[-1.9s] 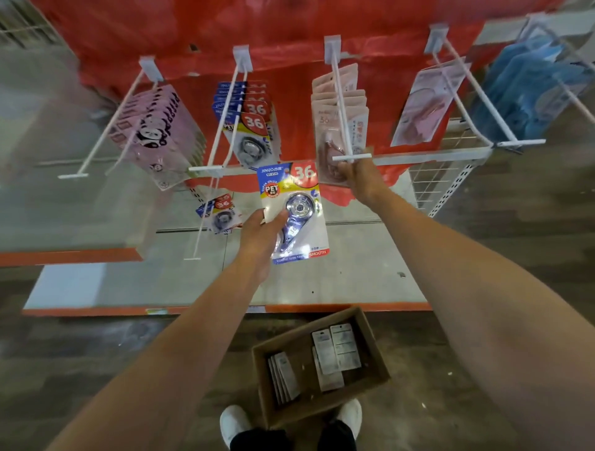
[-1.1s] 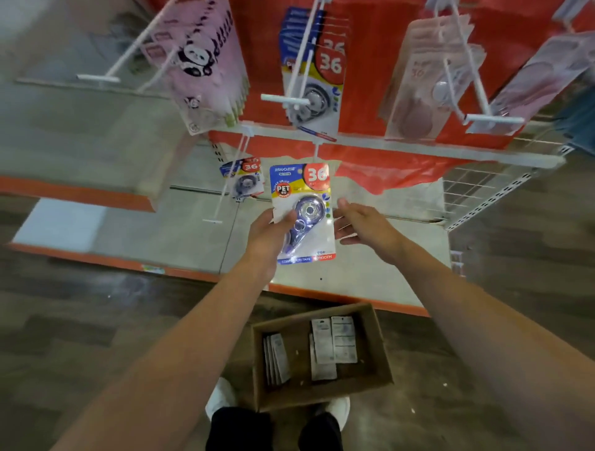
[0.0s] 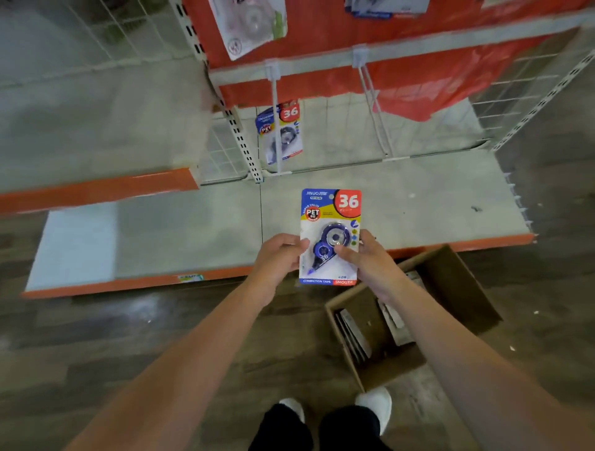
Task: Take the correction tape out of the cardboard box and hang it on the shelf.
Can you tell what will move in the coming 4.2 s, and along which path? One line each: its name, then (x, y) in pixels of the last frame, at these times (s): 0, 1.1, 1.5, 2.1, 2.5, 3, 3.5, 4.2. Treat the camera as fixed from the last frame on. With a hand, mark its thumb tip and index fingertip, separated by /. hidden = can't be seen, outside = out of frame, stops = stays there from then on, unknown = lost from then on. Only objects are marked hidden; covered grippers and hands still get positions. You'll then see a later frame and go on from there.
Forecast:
blue correction tape pack: (330, 237) (295, 168) (295, 158) (287, 128) (289, 118) (283, 121) stops
pink 30m correction tape pack: (394, 314) (394, 314) (394, 314) (394, 314) (394, 314) (394, 314) (398, 309) (409, 296)
left hand: (308, 240)/(305, 244) (284, 221)/(280, 217) (268, 209)/(266, 201) (291, 167)/(274, 150) (302, 172)/(288, 167) (393, 282)/(392, 272) (395, 314)/(397, 302) (404, 305)/(405, 298)
right hand: (329, 245)/(337, 234) (296, 199)/(297, 193) (286, 188)/(291, 175) (306, 176)/(316, 165) (335, 213)/(343, 196) (405, 294)/(414, 278) (427, 321)/(433, 309) (432, 308)/(435, 298)

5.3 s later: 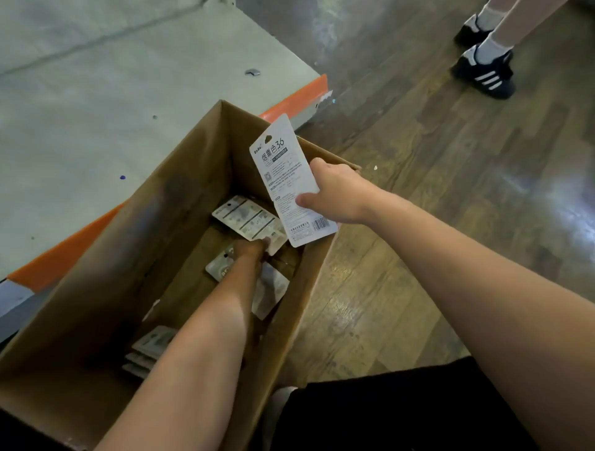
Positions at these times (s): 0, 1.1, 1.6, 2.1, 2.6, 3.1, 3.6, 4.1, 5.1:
pink 30m correction tape pack: (292, 181) (148, 164) (34, 184) outside hidden hidden hidden hidden hidden
peach correction tape pack: (250, 223) (211, 114) (57, 195) outside hidden hidden hidden hidden hidden
left hand: (272, 241)/(264, 241) (116, 200)/(148, 179) (37, 199)/(44, 176) outside unknown
right hand: (295, 193)/(305, 181) (150, 174)/(164, 162) (54, 224)/(26, 189) outside/(10, 77) unknown

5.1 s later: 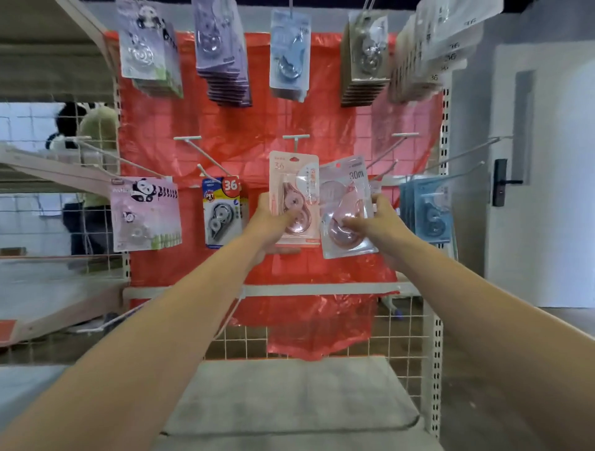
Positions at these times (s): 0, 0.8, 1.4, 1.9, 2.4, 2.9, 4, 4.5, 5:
pink 30m correction tape pack: (347, 206) (382, 199) (386, 206) (386, 207) (381, 208) (368, 209) (367, 209) (367, 209) hidden
peach correction tape pack: (294, 198) (301, 202) (298, 210) (294, 203) (297, 208) (291, 209) (298, 214) (298, 214) hidden
left hand: (300, 206)/(284, 195) (308, 208)/(293, 199) (298, 219)/(285, 209) (293, 211)/(282, 199) (300, 213)/(288, 208) (300, 224)/(287, 224) (286, 257)/(277, 245) (277, 434)/(273, 409) outside
right hand: (340, 219)/(355, 200) (378, 208)/(393, 201) (384, 212)/(389, 213) (383, 215)/(391, 213) (380, 221)/(380, 221) (365, 219)/(377, 213) (345, 258)/(351, 236) (304, 418)/(307, 381) outside

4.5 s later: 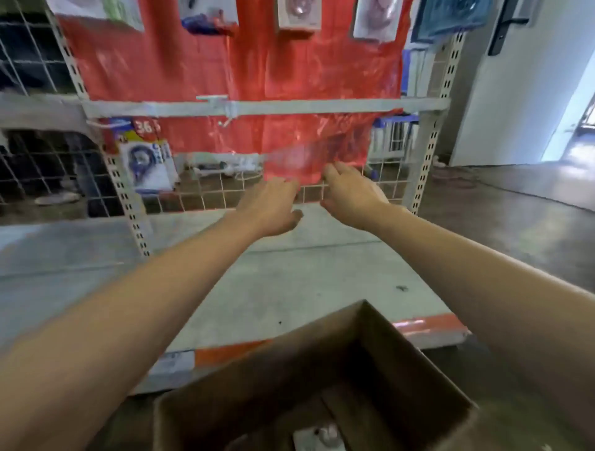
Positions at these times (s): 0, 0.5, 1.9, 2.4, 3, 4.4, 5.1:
blue correction tape pack: (319, 440) (319, 440) (303, 440) outside (324, 426) (202, 212) (145, 192)
peach correction tape pack: hidden outside outside outside outside (210, 218) (182, 210)
left hand: (301, 204)/(293, 189) (323, 355)/(318, 341) (311, 395)/(311, 396) outside outside (190, 207)/(200, 216) (174, 186)/(184, 188)
right hand: (327, 190)/(327, 163) (339, 375)/(335, 355) (332, 412)/(331, 405) (347, 424)/(350, 421) (345, 390)/(346, 381) (232, 189)/(225, 195) (186, 210)/(189, 189)

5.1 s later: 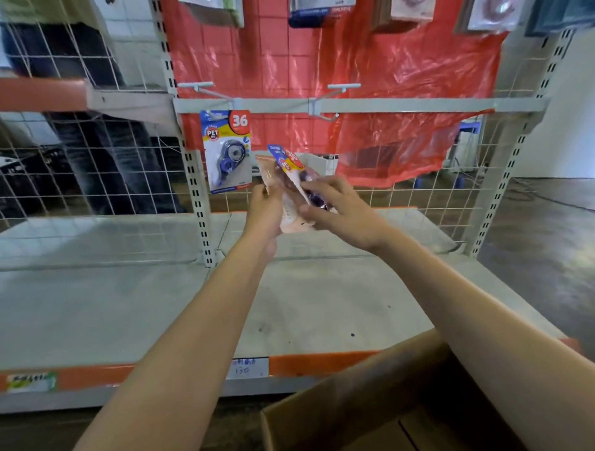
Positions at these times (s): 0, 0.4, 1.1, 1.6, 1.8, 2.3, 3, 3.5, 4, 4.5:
blue correction tape pack: (299, 180) (309, 188) (356, 193) (314, 192) (292, 205) (219, 187) (214, 156) (217, 158) (229, 152) (229, 152)
peach correction tape pack: (286, 205) (293, 221) (296, 244) (318, 254) (305, 231) (272, 170) (277, 164) (269, 164) (272, 147) (388, 134)
left hand: (279, 179)/(283, 182) (302, 193)/(297, 177) (288, 216)/(284, 196) (274, 176)/(285, 190) (304, 199)/(298, 186) (227, 192)/(209, 171) (217, 156)/(193, 149) (217, 155)/(198, 165) (229, 198)/(229, 207) (376, 167)/(377, 162)
right hand: (299, 205)/(297, 183) (329, 212)/(316, 183) (353, 203)/(350, 193) (308, 207)/(313, 188) (306, 207)/(287, 186) (285, 195)/(294, 147) (289, 186)/(290, 168) (282, 187)/(286, 167) (284, 162)/(285, 147) (394, 129)/(390, 130)

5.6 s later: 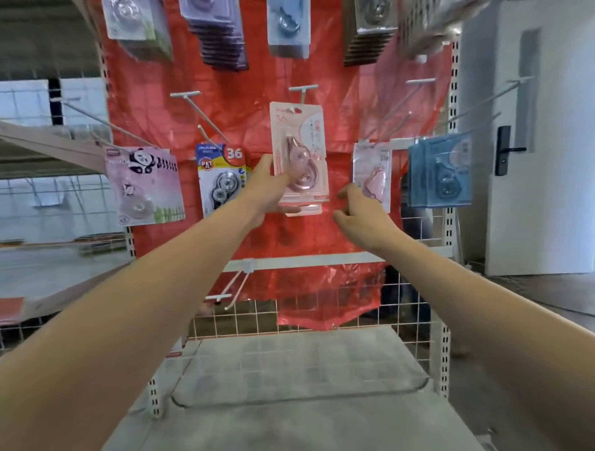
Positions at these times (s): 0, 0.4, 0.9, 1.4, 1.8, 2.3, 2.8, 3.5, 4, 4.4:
peach correction tape pack: (299, 153) (301, 168) (299, 179) (299, 185) hidden hidden hidden hidden hidden hidden
left hand: (302, 164)/(293, 162) (303, 178)/(293, 176) (298, 186)/(277, 193) (308, 297)/(306, 293) (303, 448)/(297, 430) outside outside outside outside (269, 433)/(277, 438)
right hand: (336, 208)/(336, 195) (333, 208)/(336, 194) (326, 225)/(329, 211) (344, 281)/(346, 266) (333, 415)/(333, 389) outside outside outside outside (278, 435)/(283, 427)

